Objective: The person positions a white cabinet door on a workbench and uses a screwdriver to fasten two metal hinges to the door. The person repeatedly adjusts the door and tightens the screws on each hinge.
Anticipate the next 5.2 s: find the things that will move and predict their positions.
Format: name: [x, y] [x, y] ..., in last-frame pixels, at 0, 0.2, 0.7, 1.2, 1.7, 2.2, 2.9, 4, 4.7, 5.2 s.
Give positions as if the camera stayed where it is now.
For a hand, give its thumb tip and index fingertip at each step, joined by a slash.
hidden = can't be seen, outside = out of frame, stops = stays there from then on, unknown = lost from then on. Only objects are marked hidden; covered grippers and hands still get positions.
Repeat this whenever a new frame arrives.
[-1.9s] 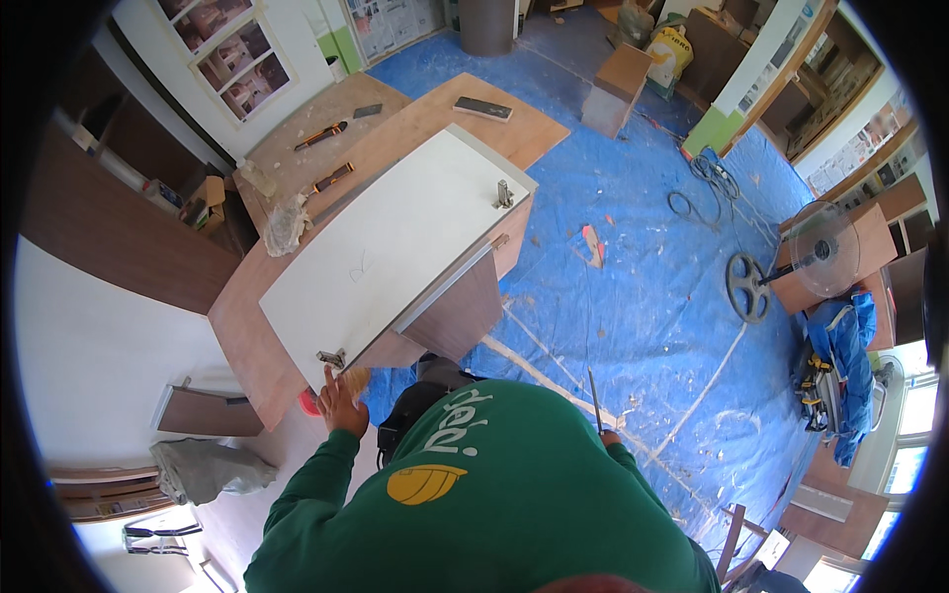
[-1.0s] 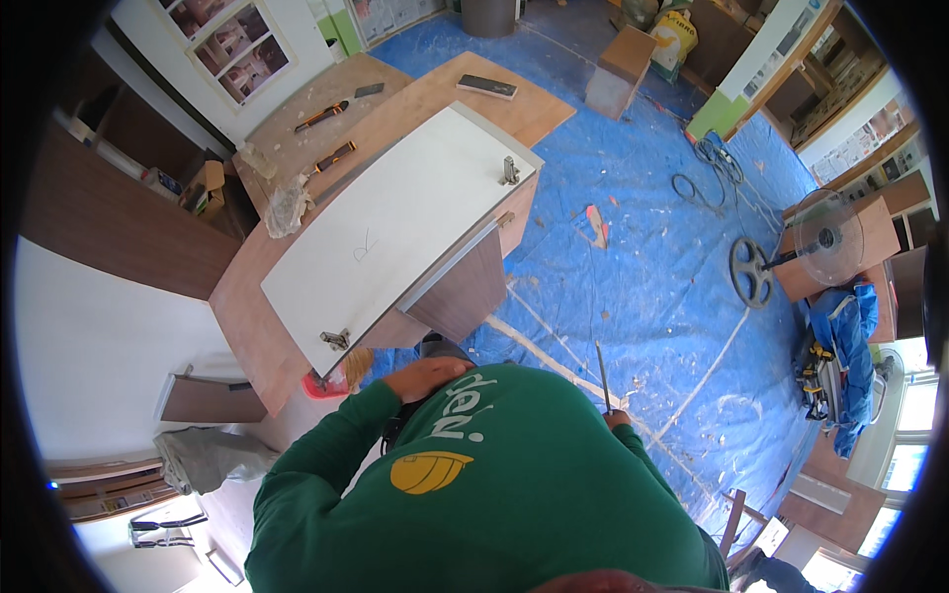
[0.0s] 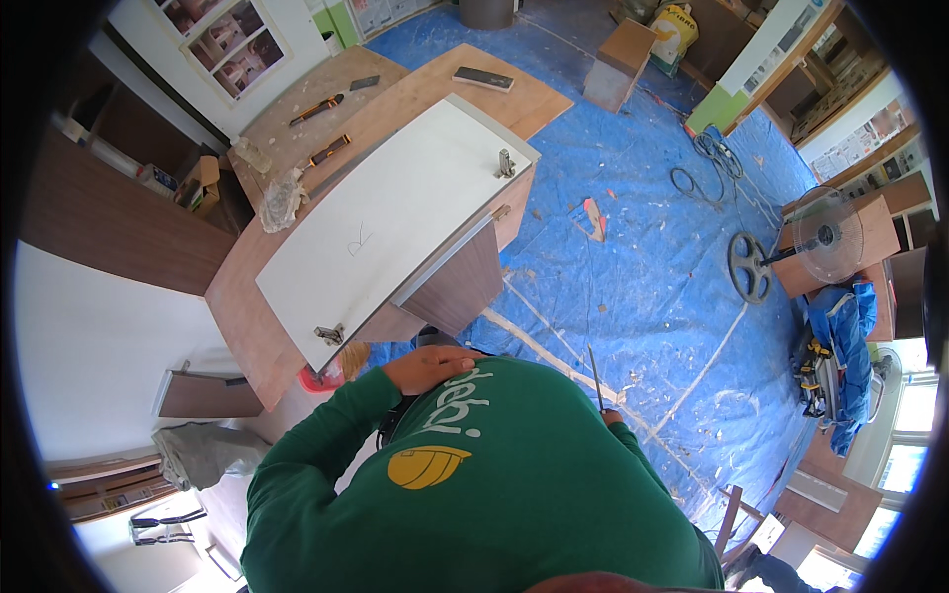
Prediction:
left hand: [471, 362]/[482, 361] [471, 363]/[480, 359] [460, 361]/[473, 353] [459, 389]/[437, 343] unknown
right hand: [588, 417]/[593, 417] [587, 420]/[591, 420] [579, 416]/[583, 420] [577, 422]/[580, 423] [573, 426]/[576, 427] [574, 427]/[577, 427] [576, 427]/[576, 427] [576, 426]/[576, 423] [581, 419]/[585, 418] [582, 427]/[584, 429]

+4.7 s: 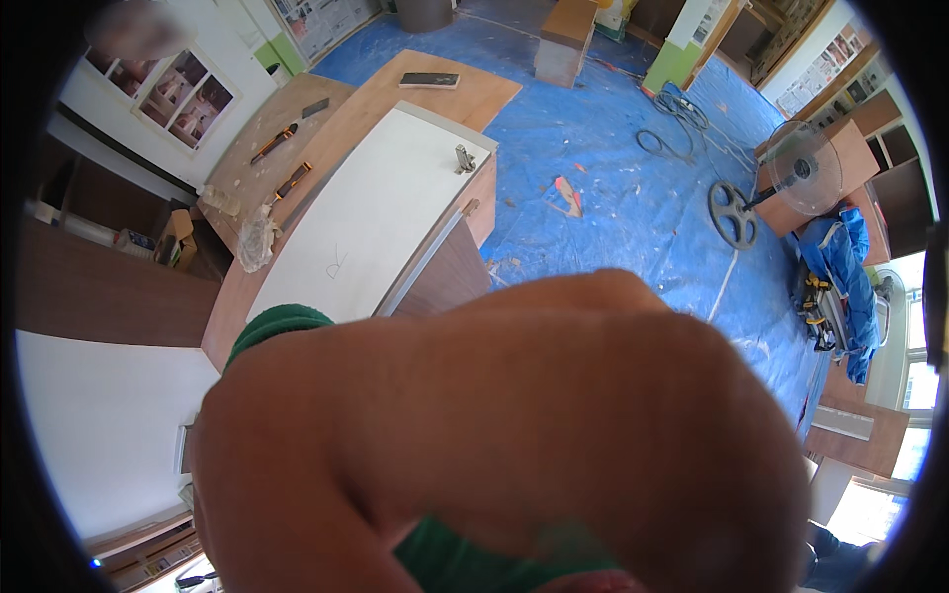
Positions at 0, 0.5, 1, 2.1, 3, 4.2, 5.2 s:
long metal file with black handle: hidden hidden [601, 361] [596, 357] [578, 369] [518, 283] [485, 231]
left hand: outside/[591, 554] [556, 574]/[613, 529] outside [408, 268]/[426, 235] [426, 271]/[443, 246] [417, 199]/[414, 220] [436, 143]/[441, 149]
right hand: [590, 396]/[595, 394] [593, 404]/[596, 405] [593, 392]/[598, 391] [594, 379]/[602, 390] [591, 397]/[595, 400] [509, 273]/[508, 261] [493, 208]/[486, 215]

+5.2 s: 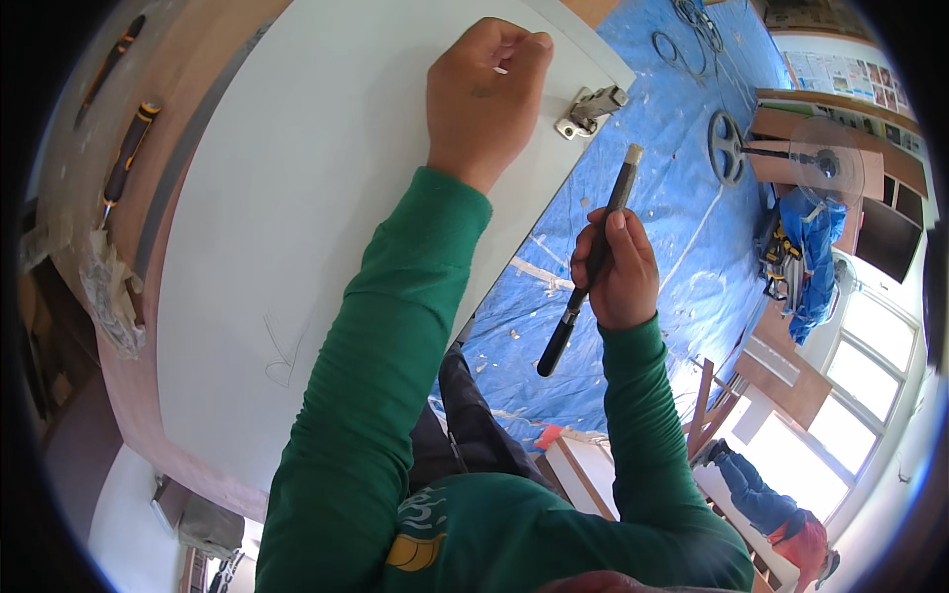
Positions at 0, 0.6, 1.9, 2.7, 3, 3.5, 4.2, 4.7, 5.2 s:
long metal file with black handle: [593, 259] [594, 254] [586, 232] [584, 234] [589, 225] [619, 270] [608, 284] [605, 287] [590, 296]
left hand: [542, 41]/[533, 52] [548, 48]/[537, 56] [555, 53]/[543, 57] [554, 54]/[544, 61] [555, 55]/[546, 62] [588, 96]/[583, 99] [627, 167]/[620, 156] [617, 150]/[619, 143] [606, 153]/[604, 155]
right hand: [617, 217]/[592, 220] [603, 196]/[580, 202] [580, 224]/[577, 181] [580, 223]/[575, 182] [581, 220]/[580, 177] [636, 220]/[615, 182] [626, 223]/[593, 205] [625, 216]/[598, 198] [610, 206]/[586, 202]

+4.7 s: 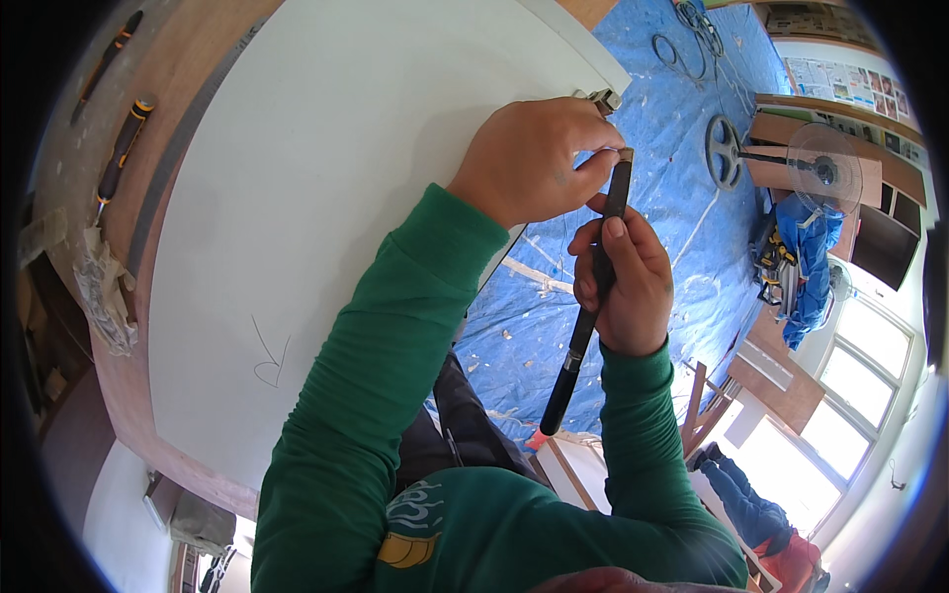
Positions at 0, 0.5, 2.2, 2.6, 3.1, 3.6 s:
long metal file with black handle: [595, 292] [579, 301] [578, 281] [569, 273] [598, 308] [616, 301]
left hand: [610, 154]/[613, 146] [599, 157]/[597, 158] [620, 148]/[611, 152] [609, 129]/[609, 148] [628, 160]/[618, 173] [640, 176]/[637, 171]
right hand: [617, 220]/[590, 201] [602, 211]/[578, 206] [609, 214]/[586, 201] [615, 200]/[580, 195] [642, 227]/[631, 239] [663, 232]/[641, 235]

